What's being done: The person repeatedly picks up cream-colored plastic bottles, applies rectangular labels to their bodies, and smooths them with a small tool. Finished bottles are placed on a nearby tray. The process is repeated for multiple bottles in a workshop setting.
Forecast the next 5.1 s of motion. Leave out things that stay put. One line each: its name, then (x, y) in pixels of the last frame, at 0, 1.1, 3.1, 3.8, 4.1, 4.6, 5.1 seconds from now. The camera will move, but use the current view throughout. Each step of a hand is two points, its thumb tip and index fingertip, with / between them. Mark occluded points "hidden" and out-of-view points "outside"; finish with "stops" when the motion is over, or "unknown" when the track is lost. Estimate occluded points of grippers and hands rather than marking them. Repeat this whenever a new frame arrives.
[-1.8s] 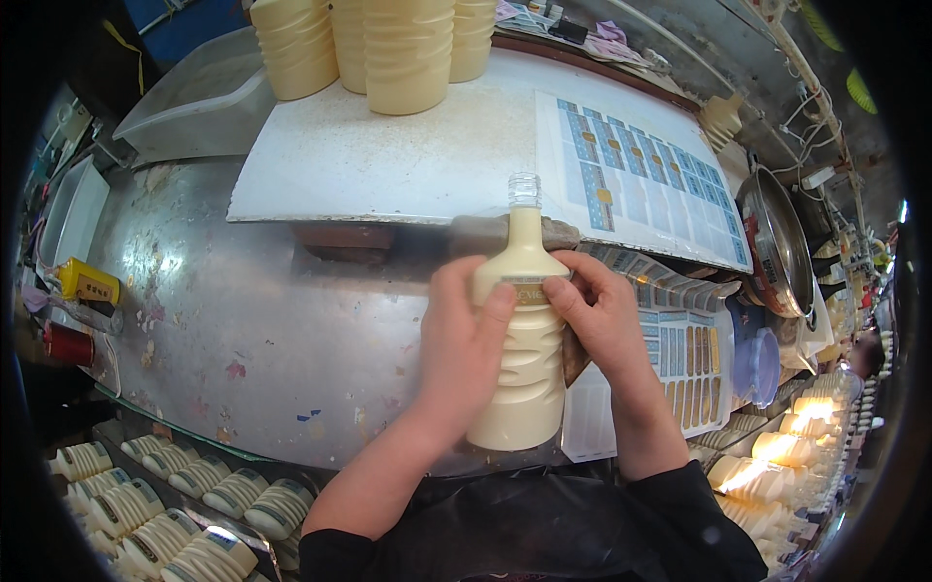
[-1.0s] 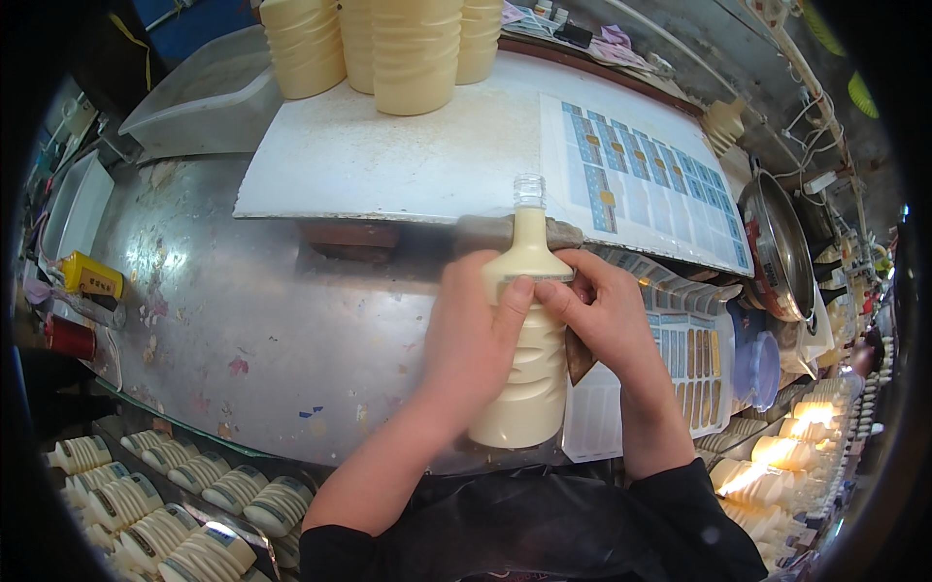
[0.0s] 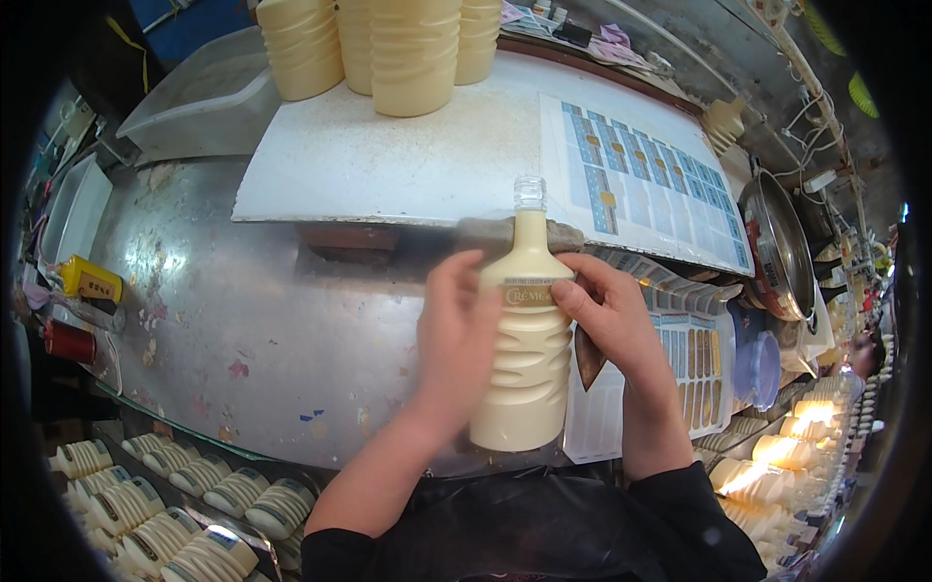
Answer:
brown flat scraper: (588, 356) (572, 360) (561, 356) (552, 371) (571, 362) (561, 375) (561, 369)
left hand: (487, 290)/(478, 257) (503, 283)/(479, 253) (503, 285)/(479, 245) (509, 283)/(478, 244) (502, 280)/(472, 242) (501, 277)/(482, 245) (493, 274)/(478, 253)
right hand: (554, 288)/(551, 271) (550, 281)/(532, 265) (550, 271)/(534, 261) (540, 291)/(522, 275) (558, 278)/(527, 262) (548, 288)/(538, 261) (547, 279)/(537, 271)

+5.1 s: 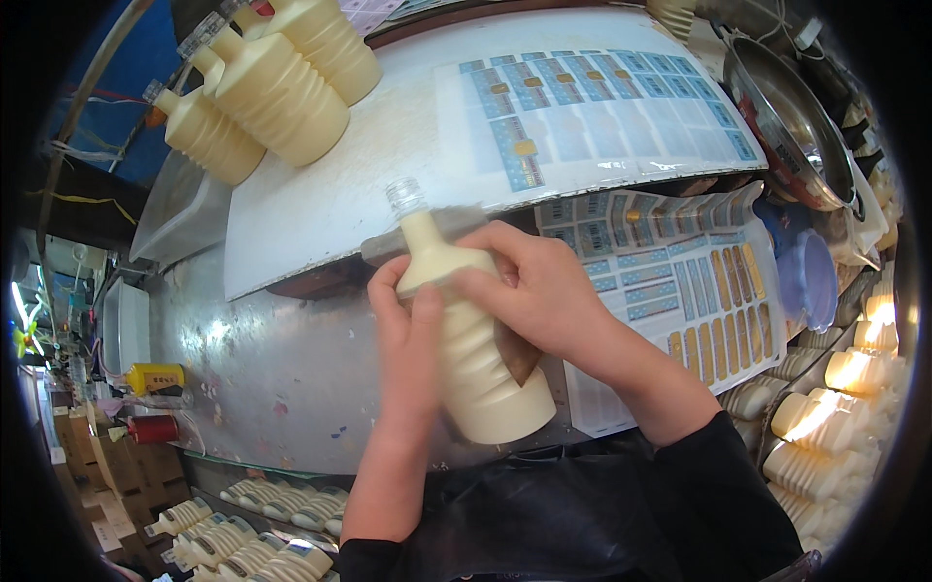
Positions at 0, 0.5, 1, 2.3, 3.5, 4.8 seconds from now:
brown flat scraper: (517, 355) (514, 359) (533, 348) (540, 309) (508, 219) (435, 235)
left hand: (415, 281)/(410, 260) (415, 279)/(412, 258) (381, 294)/(431, 268) (373, 287)/(404, 263) (393, 300)/(409, 274) (425, 292)/(424, 271)
right hand: (464, 270)/(470, 258) (452, 285)/(473, 254) (487, 264)/(473, 243) (511, 241)/(502, 227) (518, 212)/(516, 169) (458, 235)/(436, 183)

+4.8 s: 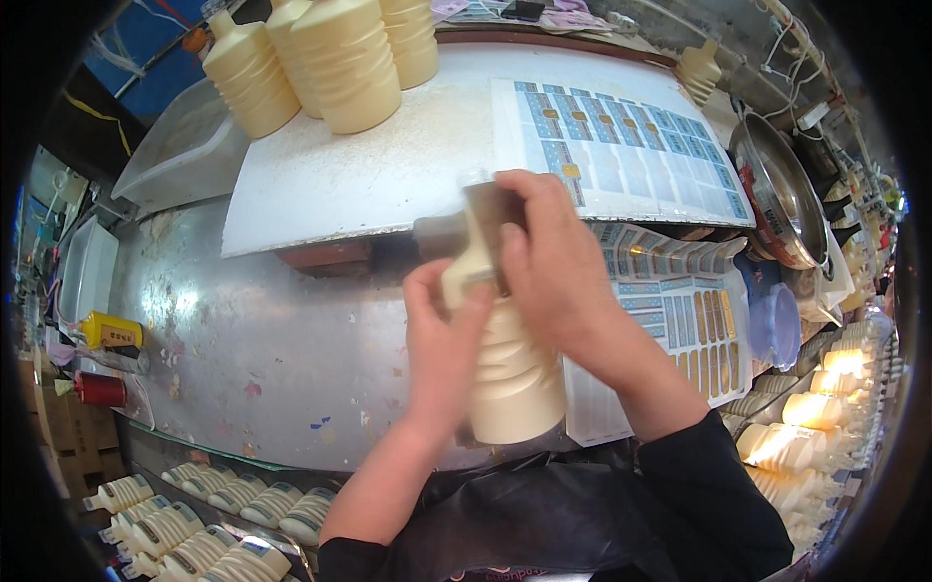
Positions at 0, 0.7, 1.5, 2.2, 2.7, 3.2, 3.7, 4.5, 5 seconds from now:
cream ribbed bottle: (504, 342) (490, 333) (485, 338) (497, 330) (492, 336) (490, 329) (484, 325) stops
brown flat scraper: (492, 227) (537, 227) (457, 220) (545, 224) (475, 214) (482, 221) (534, 215) hidden hidden
blue label with gold emblem: (565, 167) (565, 167) (565, 167) (565, 167) (565, 167) (565, 167) (565, 167) (565, 168) (515, 385)
left hand: (464, 282)/(457, 263) (485, 349)/(442, 291) (520, 346)/(463, 285) (507, 362)/(427, 278) (537, 348)/(450, 282) (513, 355)/(439, 284) (492, 359)/(422, 283) (495, 398)/(419, 331) (503, 426)/(422, 348)
right hand: (515, 232)/(505, 179) (548, 234)/(549, 189) (469, 238)/(468, 198) (557, 229)/(563, 188) (490, 214)/(482, 190) (506, 237)/(501, 189) (546, 236)/(556, 187) (573, 228)/(562, 197) (557, 420)/(546, 413)

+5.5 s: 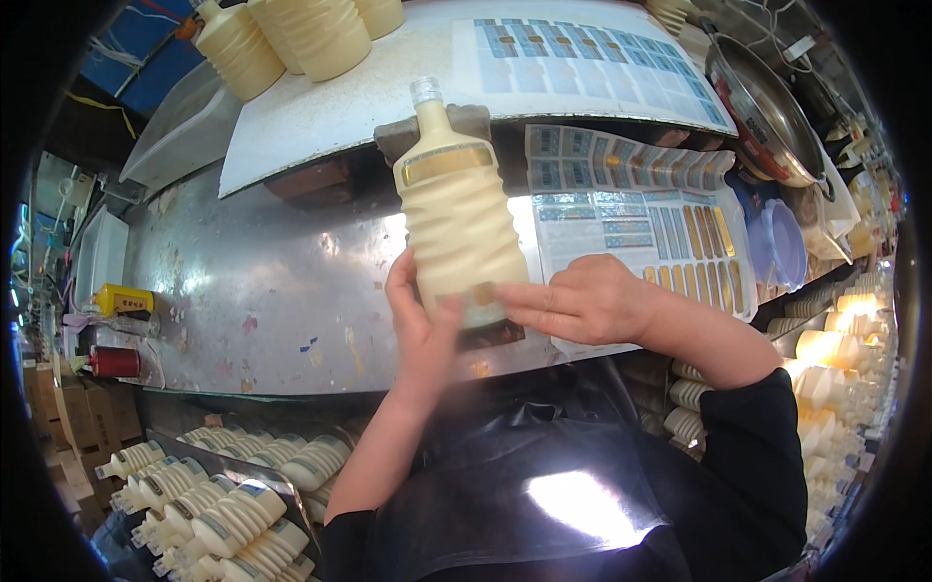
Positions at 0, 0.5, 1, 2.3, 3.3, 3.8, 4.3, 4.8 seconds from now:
brown flat scraper: hidden (553, 353) (550, 350) (558, 346) (580, 341) (584, 337) (584, 369) (566, 353)
blue label with gold emblem: (479, 298) (478, 296) (475, 294) (474, 293) (487, 285) (495, 283) (444, 296) (469, 295)
left hand: (453, 290)/(410, 245) (456, 282)/(412, 241) (456, 282)/(410, 242) (422, 292)/(407, 254) (479, 317)/(425, 263) (483, 320)/(426, 267) (447, 317)/(420, 269) (449, 328)/(408, 266)
right hand: (545, 312)/(521, 305) (504, 283)/(502, 254) (501, 280)/(502, 254) (510, 275)/(501, 244) (554, 251)/(521, 257) (557, 242)/(519, 258) (550, 275)/(507, 266) (521, 280)/(514, 254)

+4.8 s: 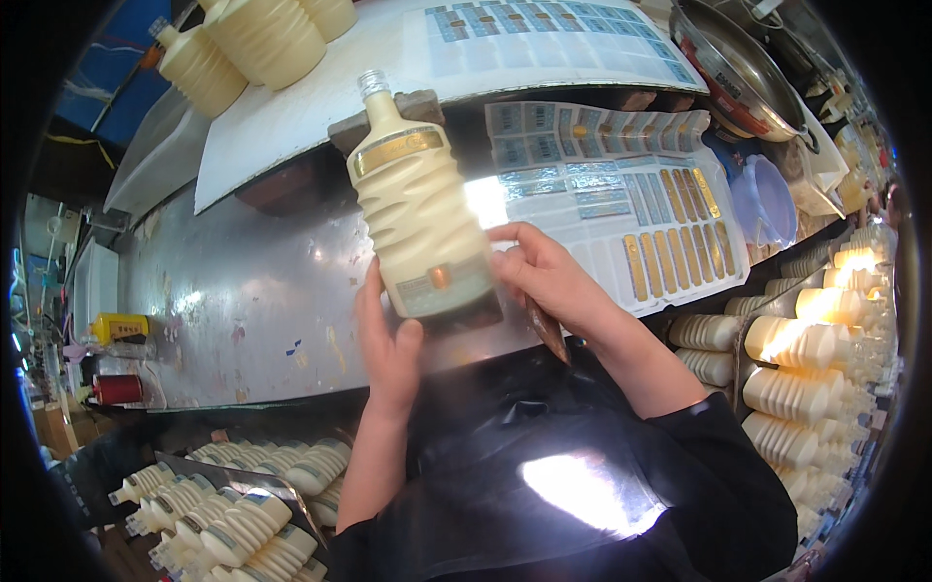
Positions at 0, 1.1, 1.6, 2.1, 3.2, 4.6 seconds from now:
brown flat scraper: (548, 332) (473, 277) (445, 291) (435, 254) (436, 241) (431, 231)
blue label with gold emblem: (438, 281) (421, 286) (425, 288) (415, 293) hidden hidden
left hand: (421, 317)/(378, 260) (442, 301)/(383, 256) (397, 296)/(389, 257) (426, 279)/(375, 253) (458, 295)/(403, 248) (454, 298)/(399, 250)
right hand: (491, 261)/(484, 236) (478, 281)/(466, 246) (474, 332)/(445, 311) (449, 270)/(442, 225) (451, 249)/(448, 210) (450, 240)/(440, 201)

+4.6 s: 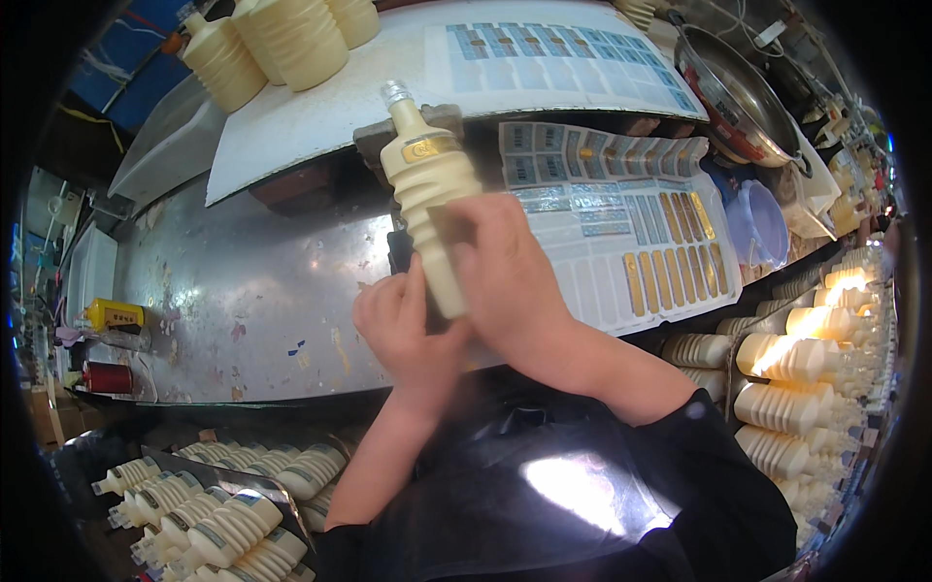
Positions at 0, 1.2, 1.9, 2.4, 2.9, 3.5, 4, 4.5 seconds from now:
brown flat scraper: (451, 237) (493, 239) (505, 245) (503, 256) (564, 347) hidden hidden (604, 378)
narrow blue strip label: (604, 230) (604, 230) (604, 230) (604, 230) (604, 230) (606, 233) (577, 300) (542, 318)
left hand: (464, 306)/(415, 255) (447, 304)/(392, 254) (447, 302)/(408, 256) (450, 301)/(409, 252) (451, 306)/(446, 262) (463, 321)/(445, 279) (521, 355)/(525, 330) (508, 290)/(555, 310)
right hand: (468, 247)/(462, 210) (505, 239)/(510, 201) (500, 257)/(498, 220) (503, 217)/(485, 200) (545, 279)/(538, 265) (585, 282)/(584, 263) (566, 354)/(575, 331) (566, 327)/(558, 320)

